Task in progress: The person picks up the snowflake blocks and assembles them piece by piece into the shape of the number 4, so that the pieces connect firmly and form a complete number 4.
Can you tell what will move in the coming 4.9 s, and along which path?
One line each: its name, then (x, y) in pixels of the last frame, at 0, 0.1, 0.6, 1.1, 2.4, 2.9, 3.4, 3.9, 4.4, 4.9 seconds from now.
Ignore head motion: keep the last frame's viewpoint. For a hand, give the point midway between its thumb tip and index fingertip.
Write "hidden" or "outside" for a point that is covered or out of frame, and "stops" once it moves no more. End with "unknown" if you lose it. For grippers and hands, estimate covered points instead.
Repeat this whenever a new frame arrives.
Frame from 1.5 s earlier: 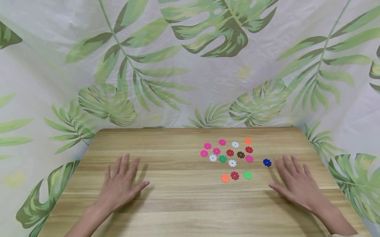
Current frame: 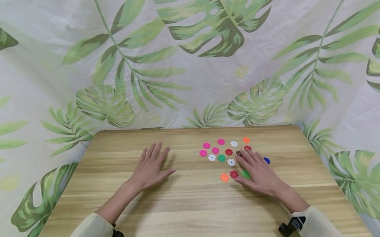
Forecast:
pink snowflake block: (203, 153) (203, 153) (203, 153) (203, 153) (202, 154) (201, 155) (200, 157) (201, 160) (202, 163) (203, 163)
orange snowflake block: (224, 177) (224, 177) (224, 177) (224, 177) (223, 176) (221, 176) (220, 172) (216, 166) (213, 161) (211, 161)
left hand: (166, 158) (168, 157) (178, 156) (189, 152) (195, 153) (194, 153) (192, 155) (194, 158) (194, 161) (196, 162)
right hand: (228, 166) (226, 166) (218, 171) (215, 173) (214, 176) (213, 174) (212, 170) (209, 164) (208, 159) (206, 160)

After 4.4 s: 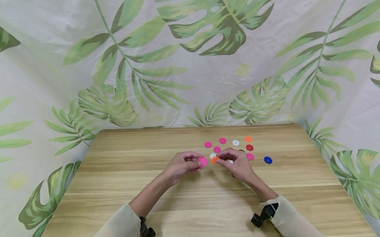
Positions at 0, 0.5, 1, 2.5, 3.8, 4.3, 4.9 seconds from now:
pink snowflake block: (203, 162) (204, 163) (204, 163) (203, 165) (200, 171) (198, 171) (197, 172)
orange snowflake block: (214, 161) (212, 160) (211, 160) (208, 162) (204, 163) stops

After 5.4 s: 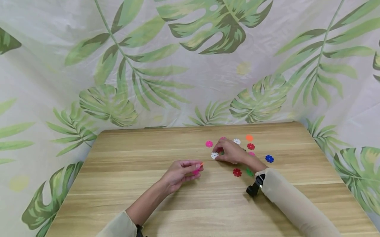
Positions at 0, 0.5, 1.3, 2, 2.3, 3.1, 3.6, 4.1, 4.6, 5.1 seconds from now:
white snowflake block: (214, 155) (214, 155) (214, 156) (211, 160) (210, 160) (211, 161) (211, 162) (209, 161) (206, 158) (204, 158)
right hand: (207, 156) (206, 156) (207, 155) (204, 157) (204, 157) (204, 159) (204, 159) (202, 158) (208, 154) (222, 161)

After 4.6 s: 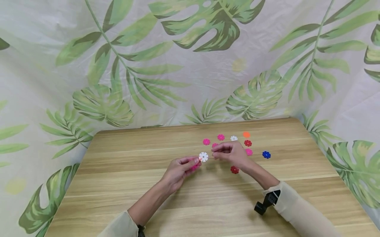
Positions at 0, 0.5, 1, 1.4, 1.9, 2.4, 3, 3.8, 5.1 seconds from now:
pink snowflake block: (195, 167) (193, 167) (193, 167) (194, 168) (193, 168) (191, 169) (191, 170) (193, 173) (194, 174)
red snowflake block: (235, 169) (235, 169) (235, 169) (234, 169) (234, 169) (233, 169) (228, 164) (217, 160) (211, 161)
right hand: (205, 153) (220, 159) (226, 167) (227, 169) (226, 169) (225, 169) (221, 164) (211, 159) (206, 160)

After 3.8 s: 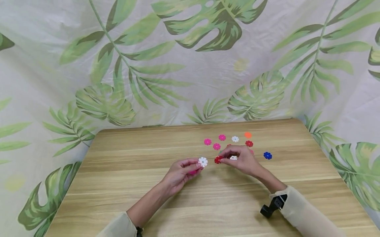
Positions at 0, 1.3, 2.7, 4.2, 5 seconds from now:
red snowflake block: (218, 160) (212, 160) (209, 160) (203, 158) (203, 158)
right hand: (213, 159) (207, 160) (209, 158) (240, 168) (240, 169)

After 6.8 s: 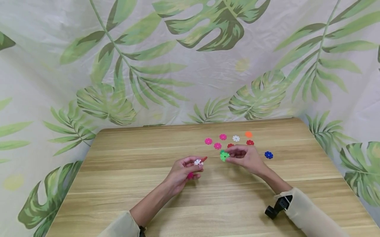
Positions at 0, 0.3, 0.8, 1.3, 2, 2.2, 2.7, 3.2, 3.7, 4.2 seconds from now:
light green snowflake block: (224, 156) (220, 155) (214, 156) (213, 156) (212, 155) (211, 154) (209, 152) (207, 153) (203, 153) (202, 152)
right hand: (218, 156) (213, 155) (208, 155) (207, 155) (205, 155) (204, 154) (204, 152) (207, 150) (211, 146) (210, 145)

